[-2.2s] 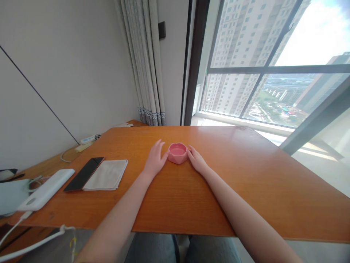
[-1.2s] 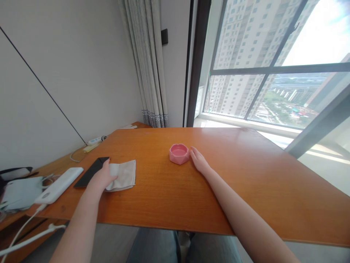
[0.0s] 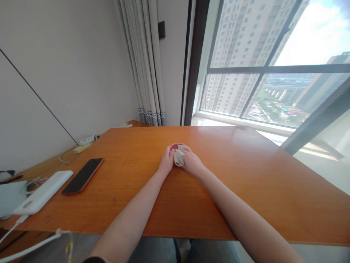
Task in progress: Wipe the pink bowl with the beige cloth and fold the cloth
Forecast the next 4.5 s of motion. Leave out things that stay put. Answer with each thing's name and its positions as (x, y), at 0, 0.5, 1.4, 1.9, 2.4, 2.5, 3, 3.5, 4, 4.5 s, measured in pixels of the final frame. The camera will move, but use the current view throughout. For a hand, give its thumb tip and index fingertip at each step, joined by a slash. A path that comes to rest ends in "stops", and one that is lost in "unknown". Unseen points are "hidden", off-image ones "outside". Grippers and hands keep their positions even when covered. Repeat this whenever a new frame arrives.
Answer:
beige cloth: (180, 156) (179, 158) (185, 163) (182, 164) (179, 166) (179, 165) (179, 159) (182, 160) stops
left hand: (174, 150)/(174, 146) (175, 150)/(171, 149) (182, 155)/(167, 139) (180, 152)/(167, 137) (180, 155)/(175, 144) (179, 153)/(171, 141) (173, 148)/(169, 144) (175, 149)/(167, 141) (175, 149)/(169, 142) (177, 150)/(171, 143)
right hand: (178, 162)/(176, 158) (177, 158)/(177, 159) (179, 159)/(175, 156) (177, 158)/(175, 157) (177, 161)/(173, 156) (176, 161)/(172, 156) (177, 161)/(172, 156) (177, 161)/(173, 152) (178, 162)/(173, 155) (178, 159)/(175, 150)

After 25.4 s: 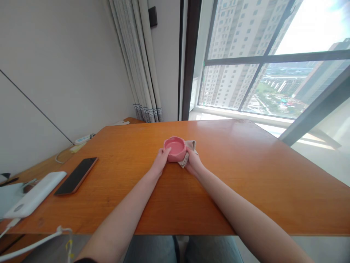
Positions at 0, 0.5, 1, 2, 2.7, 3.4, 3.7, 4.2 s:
pink faceted bowl: (175, 149) (174, 147) (178, 152) (178, 152) (180, 153) (176, 153) (164, 147) (176, 150)
beige cloth: (188, 151) (187, 152) (191, 147) (192, 145) (193, 147) (189, 147) (177, 160) (186, 162)
left hand: (170, 146)/(170, 148) (165, 144)/(170, 145) (170, 145)/(172, 146) (170, 146)/(173, 147) (172, 145)/(175, 146) (168, 145)/(172, 145) (155, 143)/(159, 141) (166, 144)/(169, 145)
right hand: (185, 144)/(184, 144) (185, 143)/(185, 143) (186, 143)/(185, 144) (189, 142)/(188, 144) (186, 142)/(185, 145) (186, 144)/(184, 146) (178, 150)/(178, 158) (187, 143)/(187, 137)

